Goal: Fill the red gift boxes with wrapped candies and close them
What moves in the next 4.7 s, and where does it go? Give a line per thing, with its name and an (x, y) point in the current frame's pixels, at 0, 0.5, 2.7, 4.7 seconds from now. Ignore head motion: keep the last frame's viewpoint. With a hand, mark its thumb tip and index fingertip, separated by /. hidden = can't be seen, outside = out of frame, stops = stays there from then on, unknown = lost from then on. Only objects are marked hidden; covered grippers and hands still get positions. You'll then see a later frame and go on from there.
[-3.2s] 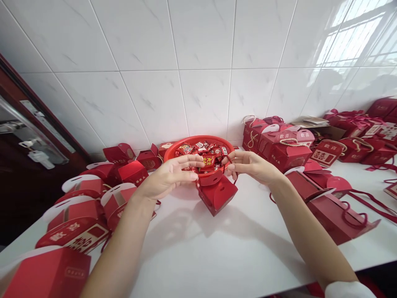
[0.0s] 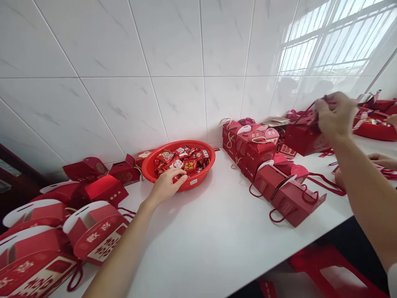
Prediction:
small red gift box with cord handles: (305, 135) hidden (283, 148) (283, 148)
small red gift box with white lining: (107, 191) (107, 191) (121, 175) (196, 212)
left hand: (187, 175)/(186, 175) (188, 176)/(187, 179) (117, 162)/(105, 164) (178, 210)/(190, 188)

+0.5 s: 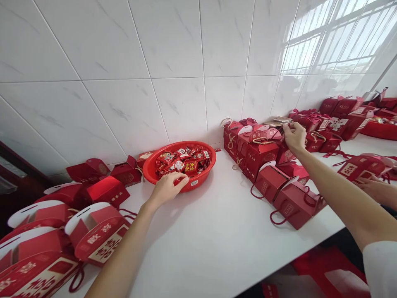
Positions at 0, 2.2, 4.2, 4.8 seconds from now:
small red gift box with white lining: (108, 192) (122, 177) (197, 214) (198, 213)
left hand: (188, 178)/(187, 181) (117, 163)/(106, 166) (178, 212)/(190, 189) (180, 220)/(187, 193)

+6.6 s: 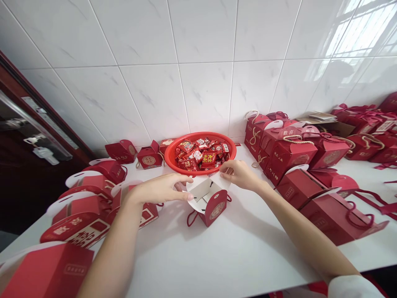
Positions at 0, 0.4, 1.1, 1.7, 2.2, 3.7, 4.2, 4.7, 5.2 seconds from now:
left hand: (196, 196)/(193, 182) (190, 166)/(192, 165) (210, 169)/(213, 165) (208, 166)/(208, 163) (208, 148)/(206, 149) (212, 150)/(208, 151) (210, 147)/(205, 149) (204, 141)/(205, 149) (208, 158)/(205, 154)
right hand: (222, 174)/(220, 175) (223, 161)/(223, 164) (206, 156)/(206, 157) (209, 147)/(211, 150) (205, 153)/(203, 150) (206, 146)/(211, 154) (206, 145)/(209, 150) (211, 151)/(208, 147) (206, 155)/(204, 150)

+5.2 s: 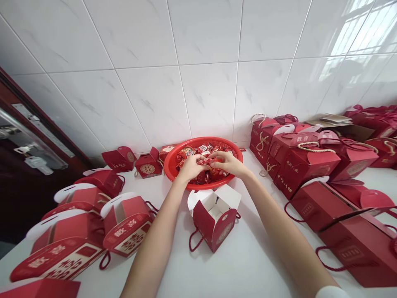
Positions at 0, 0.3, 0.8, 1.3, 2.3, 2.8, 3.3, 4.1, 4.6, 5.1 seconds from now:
handful of red wrapped candies: (203, 161) (206, 160) (209, 156) (227, 150) (231, 150) (229, 150) stops
left hand: (213, 167)/(209, 163) (208, 170)/(212, 156) (216, 158)/(214, 159) (207, 166)/(213, 164) (203, 159)/(198, 157) (208, 170)/(212, 154) (210, 155)/(213, 145) (201, 157)/(206, 148) (210, 174)/(211, 170) (215, 157)/(212, 155)
right hand: (210, 166)/(208, 160) (206, 166)/(206, 158) (211, 153)/(216, 160) (231, 145)/(235, 149) (230, 144)/(231, 147) (228, 145)/(230, 148) (227, 145)/(227, 148) stops

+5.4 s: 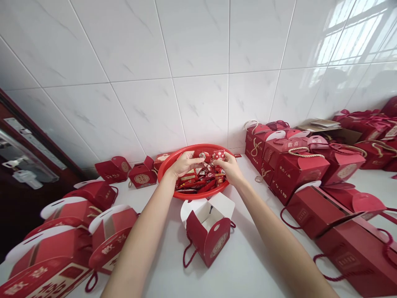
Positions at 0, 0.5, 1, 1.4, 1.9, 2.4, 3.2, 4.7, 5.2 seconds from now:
handful of red wrapped candies: (218, 157) (217, 159) (215, 159) (216, 161) (212, 161) (211, 166) (222, 161) (227, 159) (227, 158)
left hand: (208, 160)/(208, 158) (205, 156)/(206, 156) (202, 158)/(201, 160) (195, 159)/(194, 157) (202, 168)/(207, 162) (204, 172)/(204, 160) (192, 163)/(192, 161) unknown
right hand: (213, 161)/(215, 157) (208, 165)/(211, 157) (207, 166)/(210, 158) (207, 162)/(211, 161) (204, 162)/(209, 161) (205, 160)/(208, 163) (220, 153)/(224, 153) (232, 143)/(228, 152) (232, 144)/(228, 151)

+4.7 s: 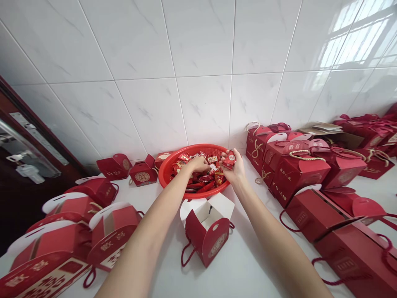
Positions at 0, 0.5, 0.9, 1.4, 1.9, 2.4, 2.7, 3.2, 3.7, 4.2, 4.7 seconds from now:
right hand: (232, 144)/(228, 152) (232, 145)/(229, 152) (233, 147)/(230, 152) (233, 148)/(229, 151) (232, 150)/(229, 151) (223, 154)/(227, 153) (217, 154)/(224, 156) (221, 151)/(226, 154) (222, 151)/(226, 152) (222, 152)/(224, 153) (215, 154)/(217, 152)

